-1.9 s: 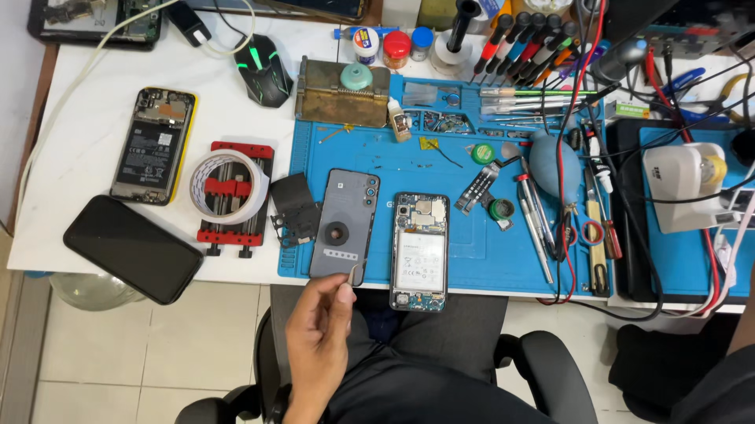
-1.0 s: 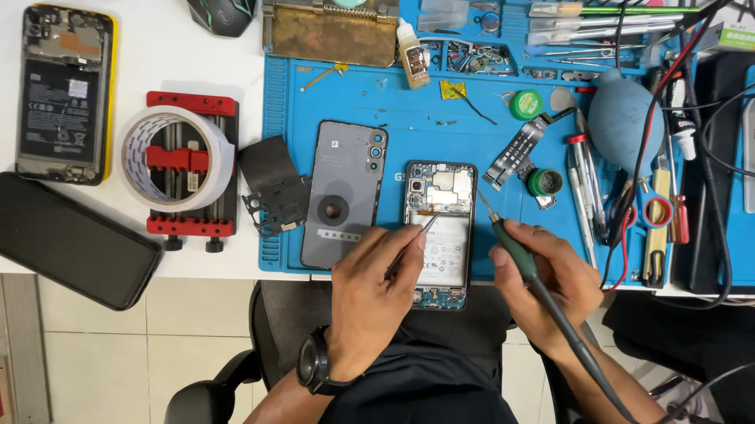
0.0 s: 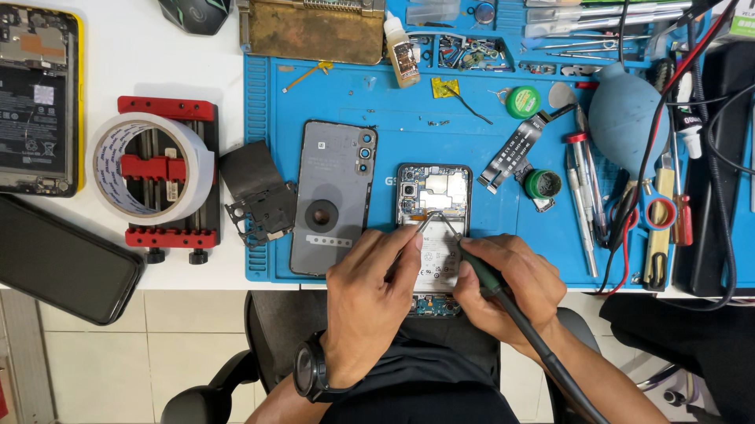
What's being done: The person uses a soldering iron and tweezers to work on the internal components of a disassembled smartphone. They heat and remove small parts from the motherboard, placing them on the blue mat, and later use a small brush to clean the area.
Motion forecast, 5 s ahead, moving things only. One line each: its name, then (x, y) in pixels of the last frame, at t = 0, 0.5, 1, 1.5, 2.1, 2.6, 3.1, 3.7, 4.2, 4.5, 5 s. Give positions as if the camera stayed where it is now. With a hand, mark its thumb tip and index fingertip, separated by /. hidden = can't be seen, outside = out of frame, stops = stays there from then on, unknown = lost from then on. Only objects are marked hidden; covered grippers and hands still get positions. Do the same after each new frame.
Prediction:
green-handled soldering iron: (500, 292) (500, 292) (501, 292) (515, 280) (510, 287) stops
left hand: (416, 242)/(418, 232) (417, 244)/(418, 232) (419, 242)/(418, 232) (416, 243)/(418, 232) (404, 251)/(402, 238) stops
right hand: (464, 265)/(470, 245) (464, 263)/(470, 243) (466, 261)/(470, 243) (476, 249)/(487, 229) (468, 256)/(482, 242) stops

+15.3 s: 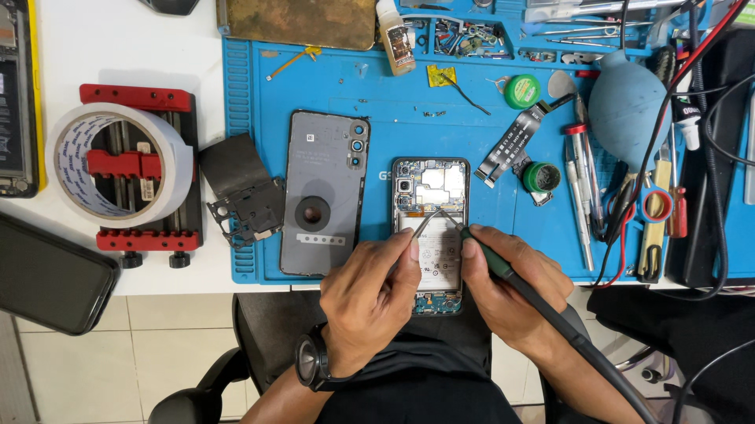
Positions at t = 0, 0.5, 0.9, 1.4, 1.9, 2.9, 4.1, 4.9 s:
green-handled soldering iron: (511, 277) (510, 277) (510, 278) (516, 282) (493, 291) (494, 291) (495, 290) (510, 285)
right hand: (468, 248)/(479, 229) (469, 244)/(477, 228) (468, 248)/(478, 228) (473, 251)/(483, 233) (457, 256)/(458, 242) (460, 256)/(458, 241) (460, 253)/(459, 242) (474, 251)/(480, 237)

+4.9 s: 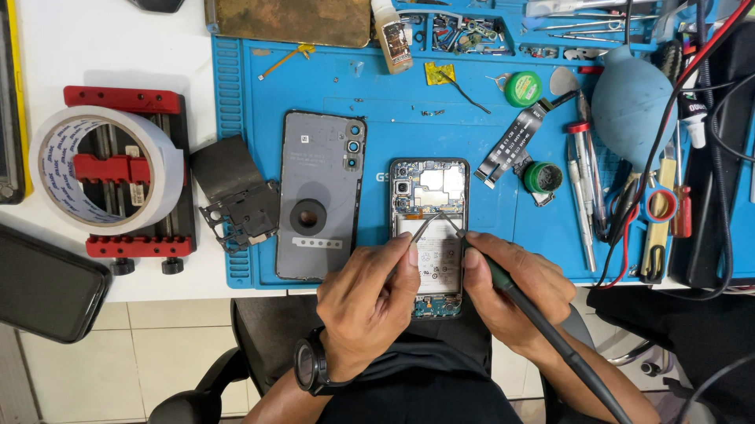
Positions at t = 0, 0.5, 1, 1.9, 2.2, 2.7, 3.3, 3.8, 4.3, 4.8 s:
curved metal tweezers: (413, 239) (414, 240) (413, 240) (413, 239) (412, 239) (399, 255) (490, 123) (515, 110) (534, 74) hidden
green-handled soldering iron: (510, 289) (507, 286) (507, 286) (508, 289) (506, 287) (552, 284) (575, 296) (582, 300) (624, 286) (623, 297)
left hand: (413, 251)/(406, 237) (413, 254)/(406, 237) (412, 251)/(405, 238) (413, 252)/(406, 238) (412, 253)/(405, 239) (407, 261)/(401, 247) (484, 128)/(475, 122) (501, 111)/(495, 115) (523, 83)/(533, 74) (532, 47)/(574, 3)
right hand: (473, 254)/(478, 240) (469, 251)/(475, 236) (469, 251)/(475, 236) (472, 253)/(475, 238) (468, 252)/(474, 237) (529, 254)/(527, 228) (561, 265)/(569, 236) (568, 266)/(580, 236) (626, 262)/(636, 227) (618, 276)/(629, 237)

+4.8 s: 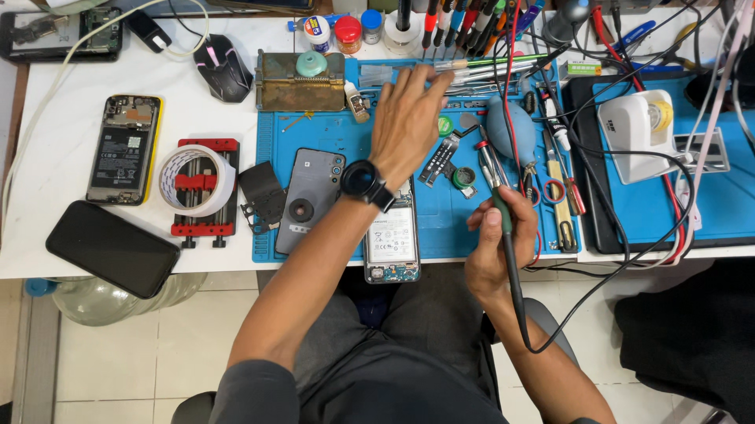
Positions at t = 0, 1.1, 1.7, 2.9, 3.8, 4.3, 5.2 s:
green-handled soldering iron: (507, 231) (504, 240) (502, 243) (493, 243) (456, 276) (466, 286) (468, 315)
round green jar lid: (444, 125) (444, 125) (467, 137) (462, 160) stops
small green jar: (462, 178) (467, 161) stops
small spool of copper wire: (301, 211) (301, 211) (301, 211) (301, 211) (337, 278) (361, 293) hidden
left hand: (434, 100)/(448, 75) (475, 171)/(473, 127) (462, 149)/(476, 103) (320, 230)/(307, 191) (340, 294)/(314, 250) (377, 290)/(382, 271) (399, 341)/(396, 304)
right hand: (496, 213)/(502, 191) (498, 215)/(497, 193) (495, 217)/(494, 197) (487, 220)/(486, 201) (410, 278)/(424, 242) (423, 276)/(437, 251) (425, 314)/(446, 290)

